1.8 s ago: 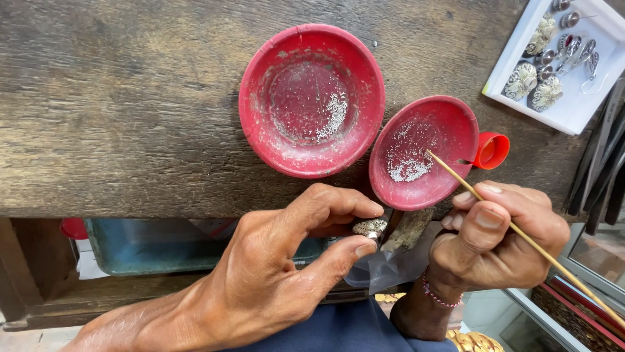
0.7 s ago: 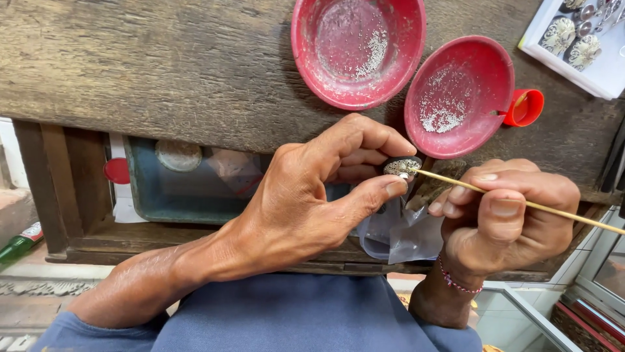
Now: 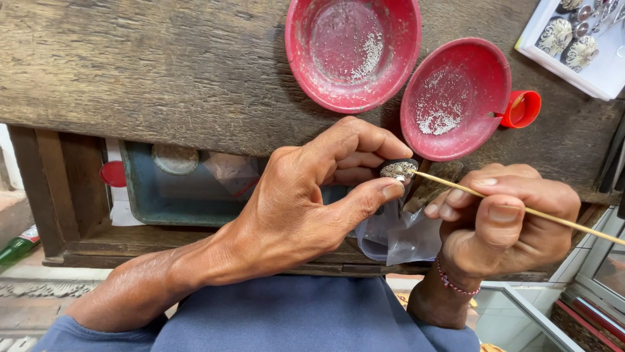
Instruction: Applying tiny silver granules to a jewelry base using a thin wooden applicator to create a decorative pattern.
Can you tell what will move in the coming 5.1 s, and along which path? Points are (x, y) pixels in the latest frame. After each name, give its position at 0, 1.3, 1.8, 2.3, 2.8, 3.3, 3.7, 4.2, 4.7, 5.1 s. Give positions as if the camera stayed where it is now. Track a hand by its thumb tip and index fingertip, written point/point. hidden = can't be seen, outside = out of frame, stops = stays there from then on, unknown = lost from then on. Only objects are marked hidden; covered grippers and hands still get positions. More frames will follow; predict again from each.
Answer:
thin wooden applicator stick: (524, 209) (518, 211) (518, 210) (518, 211) (518, 212) (517, 211) (528, 215) (552, 196) (542, 188) (542, 187)
left hand: (400, 191)/(403, 154) (400, 189)/(403, 152) (400, 189)/(403, 152) (400, 188)/(402, 153) (400, 185)/(401, 152) (401, 185)/(400, 152) (402, 186)/(402, 151) (403, 183)/(404, 145) (402, 178)/(404, 142) (401, 177)/(405, 142)
right hand: (511, 194)/(490, 187) (500, 196)/(482, 187) (501, 197)/(485, 187) (503, 198)/(483, 185) (496, 195)/(476, 184) (499, 197)/(483, 185) (512, 197)/(492, 185) (527, 161)/(516, 159) (518, 155)/(501, 156) (518, 154)/(499, 157)

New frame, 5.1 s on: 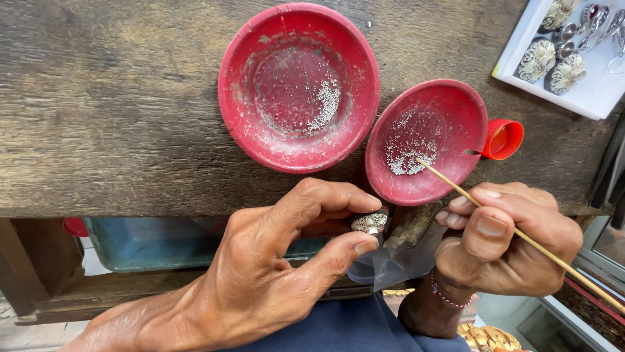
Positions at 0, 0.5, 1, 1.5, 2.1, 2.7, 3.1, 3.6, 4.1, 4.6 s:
thin wooden applicator stick: (524, 238) (527, 237) (529, 234) (531, 235) (528, 234) (530, 234) (530, 231) (525, 250) (506, 265) (504, 264)
oval silver filigree jewelry base: (370, 223) (371, 223) (371, 222) (371, 222) (370, 222) (370, 223) (371, 223) (370, 230) (369, 237) (368, 237)
left hand: (368, 243)/(371, 204) (370, 243)/(373, 203) (370, 243)/(371, 204) (370, 244)/(372, 202) (369, 243)/(373, 203) (369, 243)/(372, 203) (369, 245)/(373, 204) (370, 253)/(370, 212) (371, 257)/(371, 223) (371, 259)/(370, 222)
right hand: (497, 204)/(480, 195) (500, 204)/(484, 193) (503, 202)/(491, 189) (500, 200)/(487, 186) (493, 196)/(484, 184) (497, 196)/(484, 183) (495, 195)/(485, 181) (528, 246)/(518, 226) (499, 265)/(477, 238) (489, 258)/(469, 233)

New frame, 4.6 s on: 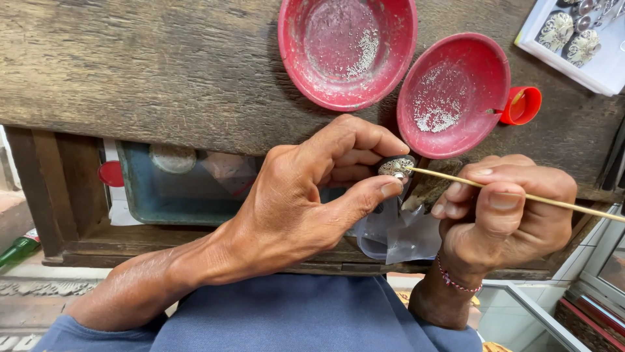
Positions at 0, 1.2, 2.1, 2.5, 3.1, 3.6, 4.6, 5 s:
right hand: (510, 183)/(488, 177) (511, 182)/(488, 179) (507, 182)/(486, 177) (505, 181)/(484, 177) (507, 182)/(484, 178) (511, 185)/(490, 179) (500, 191)/(485, 181) (495, 191)/(483, 181)

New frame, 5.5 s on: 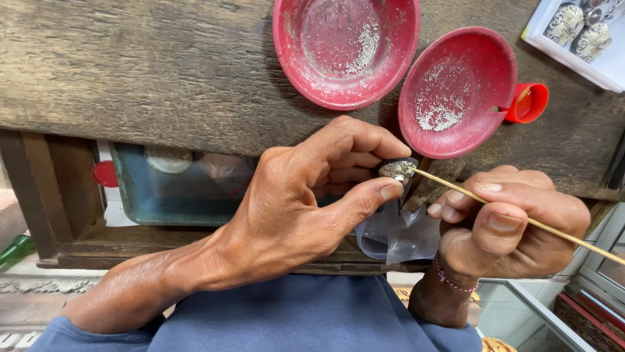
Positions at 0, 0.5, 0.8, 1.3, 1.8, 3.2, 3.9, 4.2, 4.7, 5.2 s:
thin wooden applicator stick: (522, 217) (525, 226) (525, 226) (523, 226) (528, 227) (559, 270) (560, 292) (567, 302) (568, 272) outside
oval silver filigree jewelry base: (397, 169) (398, 170) (398, 171) (398, 171) (400, 173) (408, 194) (405, 201) (400, 198) (403, 191) (415, 180)
left hand: (398, 191)/(400, 156) (398, 193)/(397, 156) (398, 193)/(397, 156) (398, 193)/(398, 157) (399, 194)/(398, 157) (405, 223)/(403, 177) (401, 230)/(405, 186) (400, 226)/(403, 184) (400, 219)/(404, 177) (409, 205)/(409, 164)
right hand: (511, 207)/(494, 189) (511, 214)/(497, 196) (510, 215)/(494, 195) (504, 212)/(491, 194) (520, 216)/(502, 199) (533, 218)/(528, 191) (543, 237)/(545, 213) (564, 262)/(560, 217) (565, 230)/(561, 192) outside

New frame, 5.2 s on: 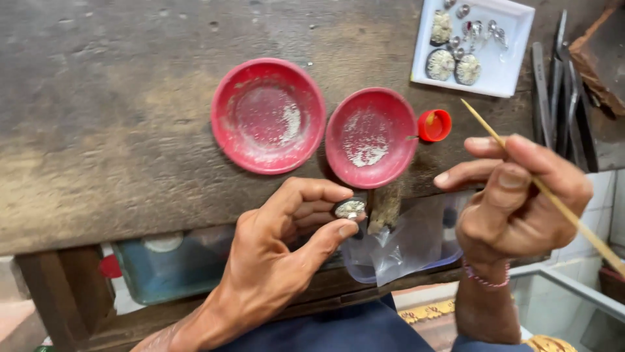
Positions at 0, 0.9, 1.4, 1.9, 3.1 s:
thin wooden applicator stick: (542, 186) (530, 155) (529, 152) (522, 148) (452, 233)
oval silver filigree jewelry base: (350, 208) (354, 210) (354, 209) (353, 206) (333, 206)
left hand: (350, 230)/(342, 197) (354, 230)/(347, 198) (355, 229)/(348, 197) (354, 228)/(347, 194) (337, 226)/(329, 195)
right hand: (518, 163)/(516, 141) (509, 138)/(501, 130) (503, 135)/(496, 129) (507, 135)/(498, 128) (431, 226)/(430, 208)

